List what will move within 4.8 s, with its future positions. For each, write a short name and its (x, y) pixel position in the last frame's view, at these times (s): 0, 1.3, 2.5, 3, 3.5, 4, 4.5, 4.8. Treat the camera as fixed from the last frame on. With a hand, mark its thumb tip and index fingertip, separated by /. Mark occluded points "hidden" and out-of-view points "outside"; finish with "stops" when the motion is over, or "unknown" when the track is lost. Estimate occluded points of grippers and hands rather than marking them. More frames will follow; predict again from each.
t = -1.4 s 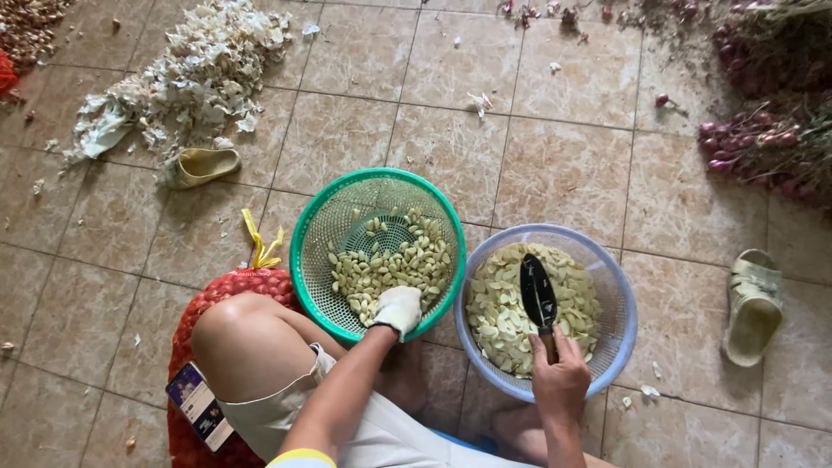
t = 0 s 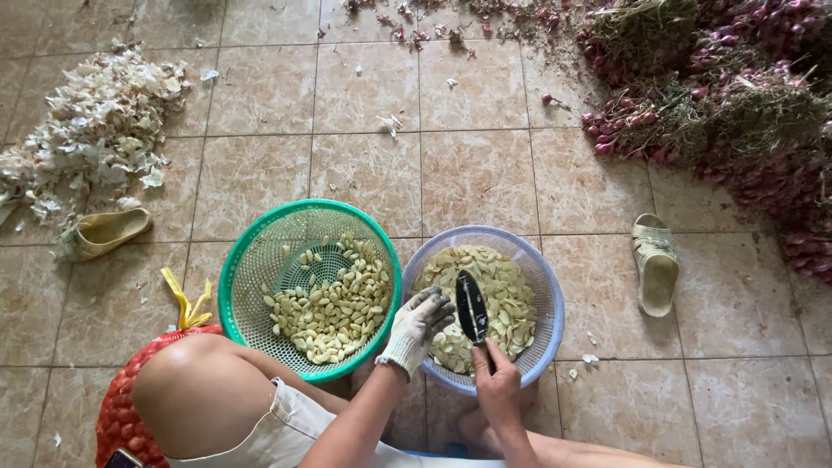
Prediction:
black slicing knife: (474, 319) (452, 326) (477, 307) (467, 308) (487, 299) (473, 303) (461, 317) (457, 320)
left hand: (437, 295)/(439, 290) (433, 296)/(454, 295) (450, 301)/(465, 310) (464, 316)/(459, 321) (376, 305)/(376, 307) (411, 297)/(418, 288) (439, 301)/(447, 295) (429, 291)/(441, 293)
right hand: (474, 352)/(484, 338) (457, 356)/(465, 343) (478, 338)/(488, 325) (476, 344)/(488, 322) (484, 332)/(502, 317) (473, 339)/(481, 328) (463, 350)/(470, 338) (460, 353)/(468, 342)

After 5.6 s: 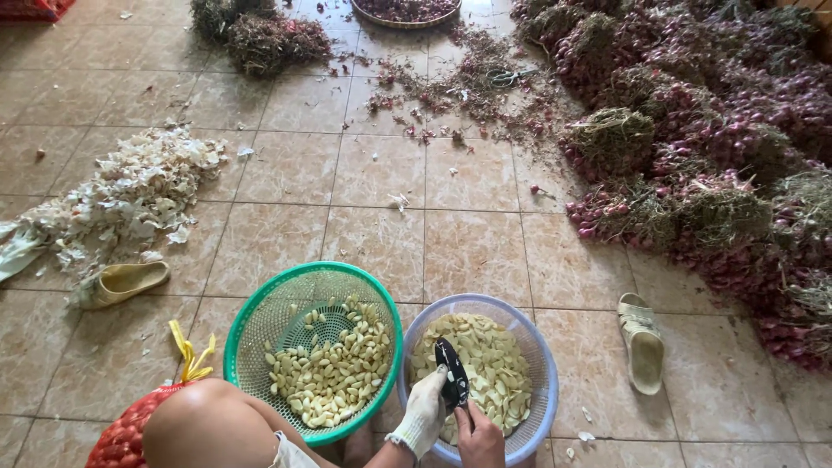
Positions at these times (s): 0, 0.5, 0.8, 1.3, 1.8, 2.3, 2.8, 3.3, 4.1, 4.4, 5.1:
black slicing knife: (454, 380) (472, 373) (458, 377) (475, 371) (462, 379) (469, 374) (484, 372) (477, 373) (478, 365) (494, 364) (482, 369)
left hand: (446, 368)/(452, 374) (462, 379)/(468, 386) (442, 362)/(451, 375) (449, 366)/(465, 375) (441, 356)/(462, 365) (451, 361)/(463, 386) (409, 356)/(413, 357) (377, 361)/(380, 365) (461, 421)/(464, 409) (478, 417)/(483, 403) (480, 404)/(483, 399)
right hand: (457, 410)/(465, 399) (470, 399)/(471, 398) (461, 408)/(463, 404) (472, 400)/(477, 396) (466, 409)/(470, 404) (470, 408)/(483, 394) (482, 406)/(500, 390) (476, 408)/(493, 391) (471, 405)/(475, 406) (484, 405)/(490, 393) (474, 417)/(482, 397)

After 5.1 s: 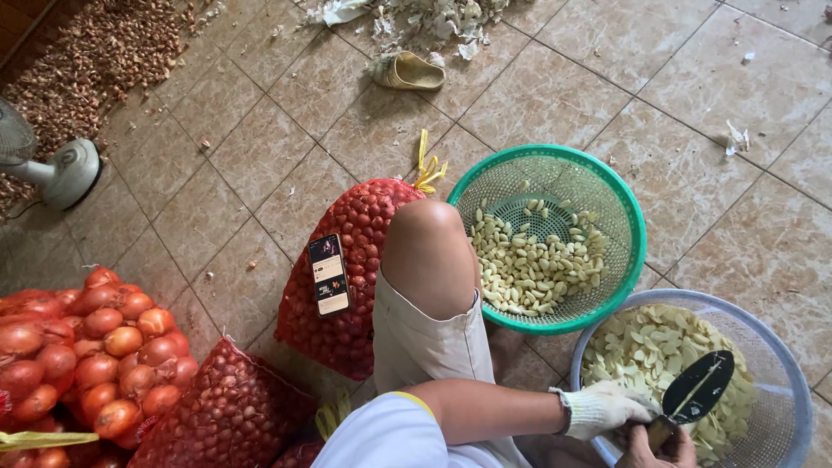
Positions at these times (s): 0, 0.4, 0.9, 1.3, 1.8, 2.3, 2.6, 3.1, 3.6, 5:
black slicing knife: (690, 395) (646, 397) (649, 381) (635, 381) (660, 382) (671, 384) (645, 384) (673, 388) (698, 400) (641, 372)
left hand: (656, 419)/(663, 418) (637, 347)/(656, 361) (641, 358)/(649, 367) (637, 341)/(644, 364) (640, 347)/(660, 368) (640, 350)/(667, 374) (636, 342)/(656, 358) (660, 392)/(637, 396) (629, 361)/(626, 360) (636, 332)/(648, 348)
right hand: (639, 422)/(664, 415) (626, 432)/(641, 429) (629, 412)/(650, 411) (616, 412)/(636, 409) (636, 414)/(655, 413) (645, 415)/(664, 416) (625, 415)/(646, 414) (649, 423)/(673, 421) (664, 427)/(700, 428) (619, 407)/(644, 402)

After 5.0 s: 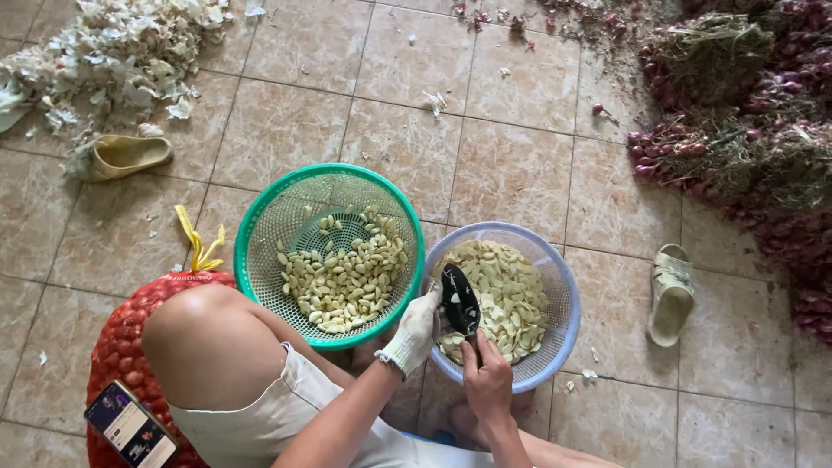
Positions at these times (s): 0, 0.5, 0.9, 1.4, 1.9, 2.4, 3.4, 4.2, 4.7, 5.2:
black slicing knife: (462, 309) (455, 322) (476, 302) (472, 304) (476, 298) (460, 318) (477, 312) (481, 305) (538, 301) (504, 307)
left hand: (439, 284)/(455, 289) (442, 284)/(460, 285) (462, 297)/(475, 298) (466, 301)/(473, 302) (468, 306)/(478, 313) (448, 282)/(473, 284) (467, 282)/(479, 289) (483, 290)/(467, 315) (445, 289)/(442, 282) (359, 241)/(358, 249)
right hand: (462, 346)/(476, 329) (459, 354)/(468, 338) (475, 335)/(484, 323) (474, 335)/(477, 323) (475, 331)/(485, 319) (461, 352)/(470, 336) (474, 347)/(487, 332) (482, 341)/(497, 324) (521, 338)/(541, 324) (499, 341)/(518, 329)

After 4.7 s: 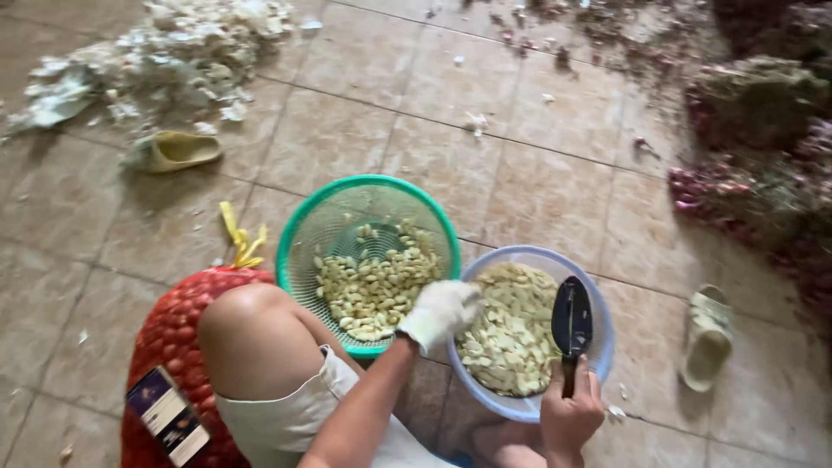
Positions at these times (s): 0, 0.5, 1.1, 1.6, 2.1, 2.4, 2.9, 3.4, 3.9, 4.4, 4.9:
black slicing knife: (572, 329) (536, 331) (517, 319) (494, 339) (509, 333) (499, 340) (523, 329) (546, 329) (544, 325) (534, 324) (489, 339)
left hand: (479, 307)/(476, 300) (391, 250)/(389, 258) (434, 256)/(436, 252) (471, 298)/(496, 303) (477, 311)/(495, 305) (482, 300)/(501, 307) (490, 304)/(517, 321) (509, 348)/(509, 333) (403, 270)/(407, 267) (444, 269)/(446, 261) (479, 291)/(500, 301)
right hand: (553, 364)/(574, 352) (528, 364)/(548, 354) (513, 357)/(528, 343) (496, 376)/(509, 359) (510, 367)/(512, 355) (503, 375)/(507, 364) (523, 365)/(525, 354) (538, 367)/(555, 352) (533, 360)/(554, 349) (524, 360)/(542, 347) (492, 377)/(505, 359)

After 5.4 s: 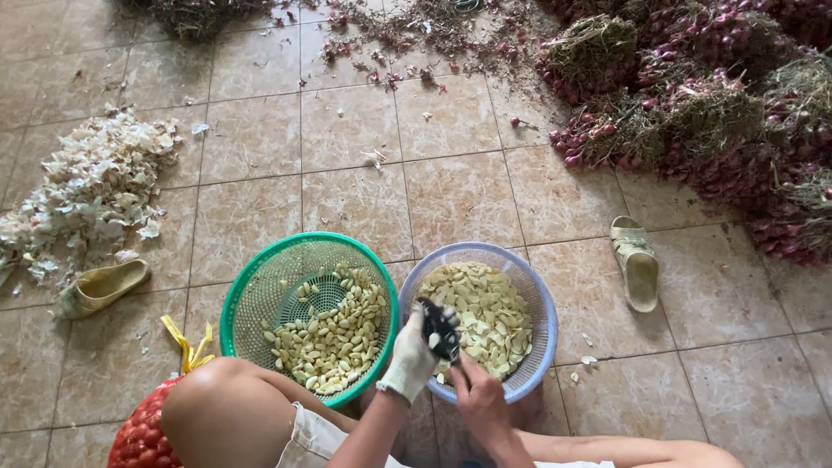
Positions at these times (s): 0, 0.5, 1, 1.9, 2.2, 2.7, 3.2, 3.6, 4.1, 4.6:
black slicing knife: (442, 338) (450, 320) (448, 327) (489, 306) (480, 308) (468, 312) (433, 328) (455, 319) (430, 333) (443, 332)
left hand: (417, 305)/(440, 302) (435, 315)/(448, 312) (426, 305)/(441, 300) (372, 292)/(375, 286) (357, 300)/(353, 293) (357, 297)/(359, 299) (415, 310)/(424, 300) (408, 301)/(416, 294) (395, 296)/(417, 307) (422, 318)/(432, 310)
right hand: (453, 368)/(456, 356) (458, 350)/(469, 333) (458, 359)/(464, 341) (489, 340)/(505, 324) (481, 341)/(498, 324) (470, 347)/(485, 329) (443, 364)/(452, 343) (460, 356)/(468, 339) (444, 367)/(453, 346) (452, 363)/(456, 343)

